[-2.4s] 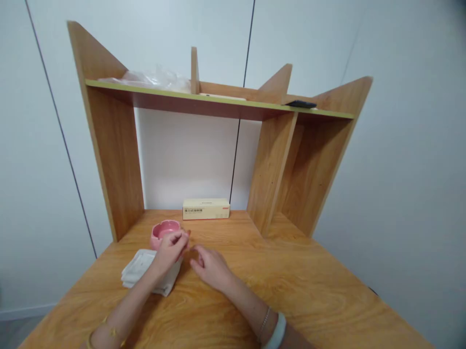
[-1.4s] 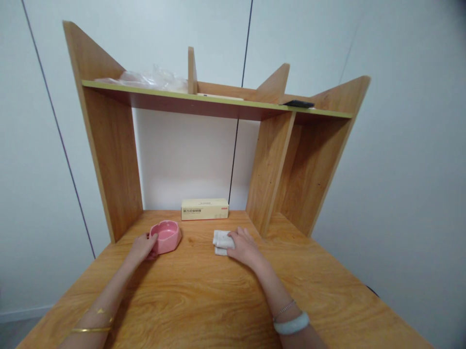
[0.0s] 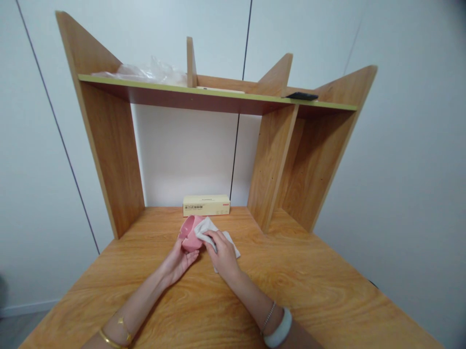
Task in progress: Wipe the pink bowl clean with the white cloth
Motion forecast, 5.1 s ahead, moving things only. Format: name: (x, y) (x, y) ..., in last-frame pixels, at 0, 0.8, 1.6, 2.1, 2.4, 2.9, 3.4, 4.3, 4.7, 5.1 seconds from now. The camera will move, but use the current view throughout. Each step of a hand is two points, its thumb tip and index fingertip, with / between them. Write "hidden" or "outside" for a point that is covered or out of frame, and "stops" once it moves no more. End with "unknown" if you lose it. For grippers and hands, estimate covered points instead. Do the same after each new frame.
pink faceted bowl: (190, 234) (192, 238) (197, 243) (191, 236) (192, 235) (197, 235) (193, 233) (202, 237) stops
white cloth: (214, 238) (209, 239) (221, 247) (215, 252) (212, 255) (218, 249) (222, 243) (217, 254) (218, 255) (219, 257)
left hand: (189, 237)/(196, 238) (188, 236)/(192, 241) (193, 245)/(198, 256) (192, 246)/(192, 252) (190, 242)/(194, 247) (192, 235)/(195, 235) (195, 240)/(186, 236) (206, 250)/(194, 238) (208, 252)/(196, 231) (209, 253)/(196, 232)
right hand: (207, 243)/(202, 234) (208, 243)/(204, 237) (219, 231)/(216, 228) (212, 239)/(210, 237) (208, 243)/(207, 244) (219, 231)/(218, 231) (228, 227)/(227, 224) (211, 246)/(225, 227) (218, 236)/(230, 213) (211, 242)/(227, 219)

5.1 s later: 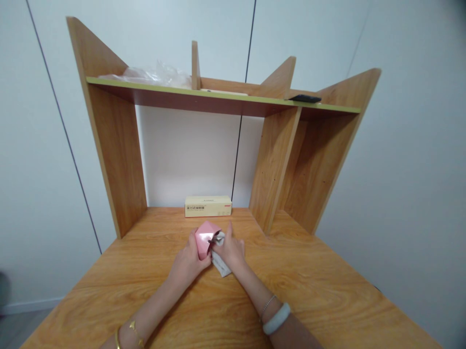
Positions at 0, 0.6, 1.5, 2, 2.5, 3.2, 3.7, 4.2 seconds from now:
white cloth: (221, 258) (222, 259) (222, 260) (222, 261) (220, 265) stops
right hand: (213, 243)/(229, 220) (222, 239)/(228, 213) unknown

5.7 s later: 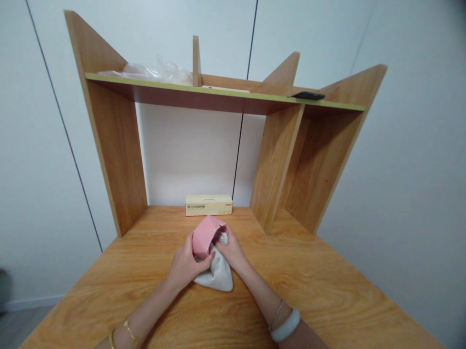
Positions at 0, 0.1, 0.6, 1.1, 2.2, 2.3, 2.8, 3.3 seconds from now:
pink faceted bowl: (208, 236) (207, 237) (206, 246) (207, 235) (210, 243) (210, 243) (212, 229) (207, 240)
left hand: (211, 254)/(199, 231) (210, 254)/(198, 228) (209, 255)/(198, 225) (210, 252)/(197, 227) (210, 254)/(199, 232) (211, 255)/(200, 232) (207, 245)/(195, 223) (205, 251)/(198, 228)
right hand: (214, 239)/(215, 224) (214, 240)/(220, 222) (220, 242)/(222, 219) (218, 237)/(223, 220) (222, 242)/(232, 218) (222, 240)/(231, 216) (224, 233)/(225, 219) (215, 243)/(222, 224)

